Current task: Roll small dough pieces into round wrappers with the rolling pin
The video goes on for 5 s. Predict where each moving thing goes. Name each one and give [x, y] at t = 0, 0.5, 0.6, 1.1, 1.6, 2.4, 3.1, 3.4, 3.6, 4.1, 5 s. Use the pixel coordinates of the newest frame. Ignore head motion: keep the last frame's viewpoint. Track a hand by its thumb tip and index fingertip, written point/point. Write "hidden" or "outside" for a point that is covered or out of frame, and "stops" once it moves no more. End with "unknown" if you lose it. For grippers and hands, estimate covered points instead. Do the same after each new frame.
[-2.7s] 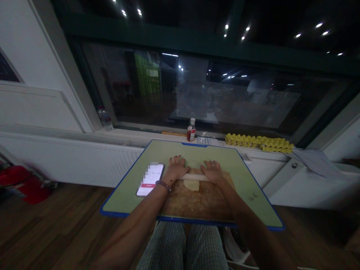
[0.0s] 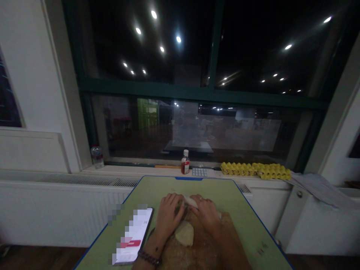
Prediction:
wooden rolling pin: [198, 205] [198, 194] [198, 194] [198, 194] [198, 193] [201, 192] [198, 194] [196, 195] [195, 196] [193, 225] [196, 227]
flat round dough piece: [184, 233] [187, 233] [187, 231] [186, 231] [178, 235] [195, 233] stops
left hand: [182, 204]/[184, 201] [195, 234]/[192, 220] [196, 247]/[193, 222] [197, 245]/[189, 226] [192, 217]/[183, 222] [201, 215]/[199, 224] [199, 220]/[201, 217] [200, 221]/[201, 215] [201, 223]/[202, 218] [189, 205]/[187, 197] [187, 210]/[186, 202]
right hand: [192, 207]/[190, 201] [198, 197]/[198, 191] [198, 197]/[198, 192] [197, 197]/[198, 192] [197, 197]/[198, 192] [199, 194]/[200, 190] [197, 196]/[198, 191] [195, 198]/[195, 193] [195, 200]/[195, 195] [190, 230]/[187, 220] [200, 208]/[198, 203]

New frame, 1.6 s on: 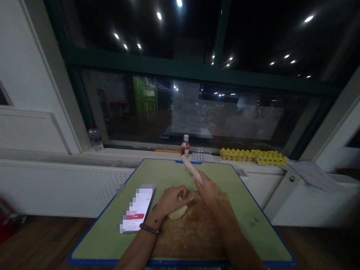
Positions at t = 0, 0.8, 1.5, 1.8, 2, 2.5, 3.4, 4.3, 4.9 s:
wooden rolling pin: [197, 175] [200, 174] [197, 176] [195, 177] [194, 178] [192, 203] [194, 204] [194, 199] [195, 209]
flat round dough piece: [178, 211] [193, 209] stops
left hand: [191, 195]/[182, 200] [200, 195]/[197, 202] [198, 198]/[200, 196] [198, 199]/[199, 194] [200, 201]/[200, 197] [188, 185]/[186, 179] [186, 190]/[185, 183] [186, 184]/[182, 175] [190, 200]/[192, 189]
right hand: [196, 179]/[197, 174] [199, 176]/[199, 172] [197, 178]/[197, 173] [194, 180]/[195, 175] [195, 181]/[194, 177] [189, 207]/[186, 198] [199, 188]/[196, 184] [198, 184]/[196, 180] [202, 201]/[197, 192]

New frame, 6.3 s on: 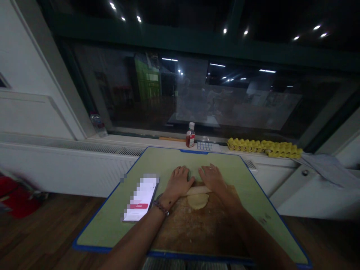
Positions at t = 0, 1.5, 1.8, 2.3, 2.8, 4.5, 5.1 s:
wooden rolling pin: [198, 190] [200, 190] [201, 191] [200, 195] [200, 198] [198, 187] [198, 198]
left hand: [193, 178]/[189, 172] [202, 182]/[193, 179] [201, 185]/[192, 184] [202, 190]/[196, 179] [201, 192]/[198, 176] [193, 171]/[188, 163] [195, 189]/[194, 178]

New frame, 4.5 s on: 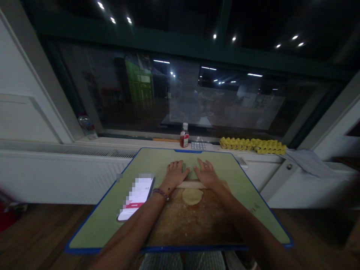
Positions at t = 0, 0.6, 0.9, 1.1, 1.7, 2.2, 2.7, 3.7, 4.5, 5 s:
wooden rolling pin: [193, 184] [192, 194] [195, 195] [201, 191] [207, 178] [207, 178] [200, 192] [196, 191] [197, 192] [195, 191]
left hand: [188, 169]/[183, 162] [190, 185]/[189, 176] [184, 190]/[185, 178] [188, 200]/[190, 183] [194, 202]/[195, 193] [204, 210]/[201, 202] [193, 175]/[194, 170] [196, 183]/[192, 169] [199, 195]/[198, 180] [189, 176]/[186, 167]
right hand: [195, 171]/[195, 164] [199, 192]/[194, 181] [201, 201]/[198, 190] [204, 195]/[203, 187] [214, 187]/[212, 180] [214, 187]/[212, 181] [203, 197]/[202, 189] unknown

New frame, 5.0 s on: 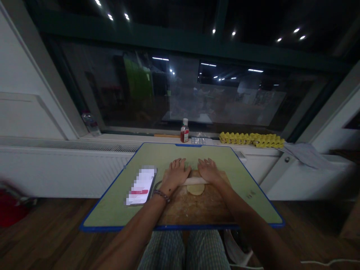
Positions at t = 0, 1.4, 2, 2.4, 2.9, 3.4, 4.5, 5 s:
wooden rolling pin: [195, 181] [192, 178] [191, 176] stops
left hand: [189, 167]/[186, 160] [185, 164]/[182, 158] [184, 161]/[181, 163] stops
right hand: [200, 167]/[197, 163] [197, 158]/[195, 154] [200, 152]/[198, 154] [200, 156]/[203, 160] [198, 158]/[198, 160] [199, 159]/[200, 159] [198, 159]/[200, 160] [203, 166]/[202, 164]

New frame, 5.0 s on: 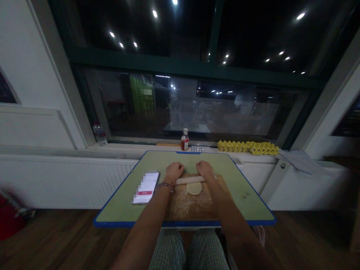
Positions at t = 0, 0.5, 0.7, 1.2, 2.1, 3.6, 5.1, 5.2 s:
wooden rolling pin: [191, 179] [191, 184] [192, 186] [193, 180] [198, 166] stops
left hand: [183, 166]/[181, 171] [185, 174]/[182, 175] [188, 180]/[186, 176] [188, 169]/[187, 168] [202, 190]/[196, 181] [200, 191]/[203, 186] [201, 192]/[199, 184] [202, 192]/[199, 184]

